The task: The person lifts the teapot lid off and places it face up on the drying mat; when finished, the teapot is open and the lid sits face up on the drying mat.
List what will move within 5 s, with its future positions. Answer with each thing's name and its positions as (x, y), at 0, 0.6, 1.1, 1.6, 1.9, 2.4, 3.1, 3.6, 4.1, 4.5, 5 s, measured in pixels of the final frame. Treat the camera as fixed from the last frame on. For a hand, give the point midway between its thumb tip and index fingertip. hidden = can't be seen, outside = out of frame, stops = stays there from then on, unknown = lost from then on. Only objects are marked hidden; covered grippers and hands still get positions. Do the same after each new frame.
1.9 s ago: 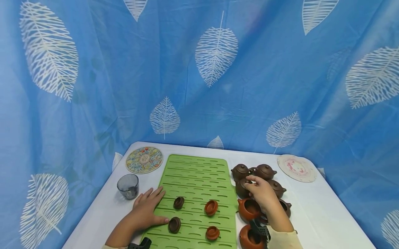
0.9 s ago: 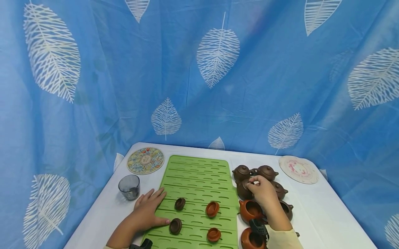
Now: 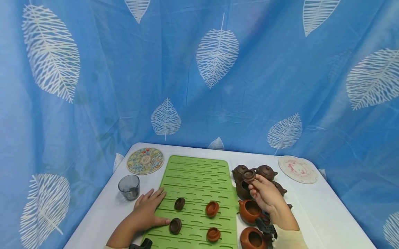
dark brown teapot lid: (249, 176) (241, 172) (222, 174) (212, 185) (211, 189) stops
right hand: (251, 178) (243, 174) (224, 175) (216, 185) (215, 190) (216, 191) (218, 188) (229, 180) (253, 178) (269, 180) (281, 185)

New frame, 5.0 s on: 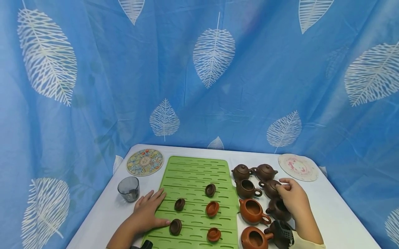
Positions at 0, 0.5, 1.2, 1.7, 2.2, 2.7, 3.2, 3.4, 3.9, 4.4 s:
dark brown teapot lid: (274, 185) (273, 185) (274, 185) (274, 184) (277, 181) (275, 176) (272, 176) (270, 177) (253, 173) (232, 170)
right hand: (281, 183) (277, 186) (280, 185) (280, 185) (283, 183) (276, 178) (273, 177) (271, 177) (253, 175) (232, 172)

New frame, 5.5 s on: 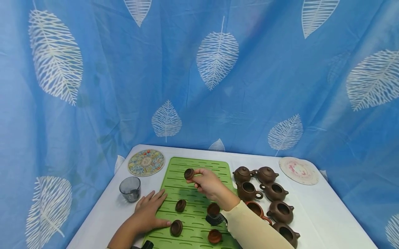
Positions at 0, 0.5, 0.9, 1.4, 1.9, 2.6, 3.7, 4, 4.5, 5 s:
dark brown teapot lid: (189, 174) (183, 183) (182, 189) stops
dark brown teapot lid: (243, 171) (243, 171) (243, 171) (243, 171) (243, 171) hidden (243, 170) (242, 170) (242, 167) (247, 162)
right hand: (190, 176) (185, 185) (186, 191) (187, 190) (195, 179) (223, 163) (246, 169) (245, 170) (246, 166) (250, 166)

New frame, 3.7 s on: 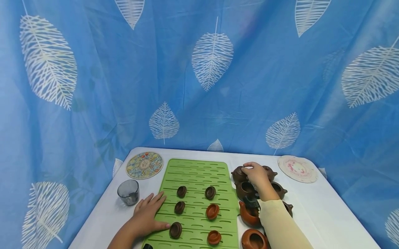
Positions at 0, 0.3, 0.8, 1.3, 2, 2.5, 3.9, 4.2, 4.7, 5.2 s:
dark brown teapot lid: (241, 170) (240, 170) (240, 167) (245, 162) (245, 161) (234, 161) (210, 178) stops
right hand: (245, 169) (244, 170) (244, 166) (248, 166) (247, 162) (237, 162) (214, 179) (215, 179) (219, 172) (235, 164)

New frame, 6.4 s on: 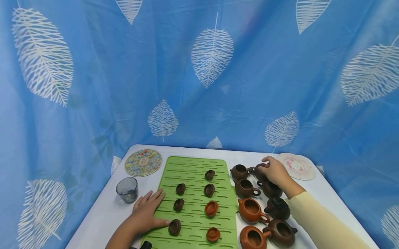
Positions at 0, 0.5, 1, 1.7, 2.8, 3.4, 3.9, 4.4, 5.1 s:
dark brown teapot lid: (262, 167) (262, 168) (263, 168) (264, 162) (250, 160) (230, 156) (213, 158) (196, 163) (184, 171)
right hand: (263, 166) (265, 169) (267, 168) (267, 165) (251, 162) (231, 159) (215, 160) (197, 164) (187, 172)

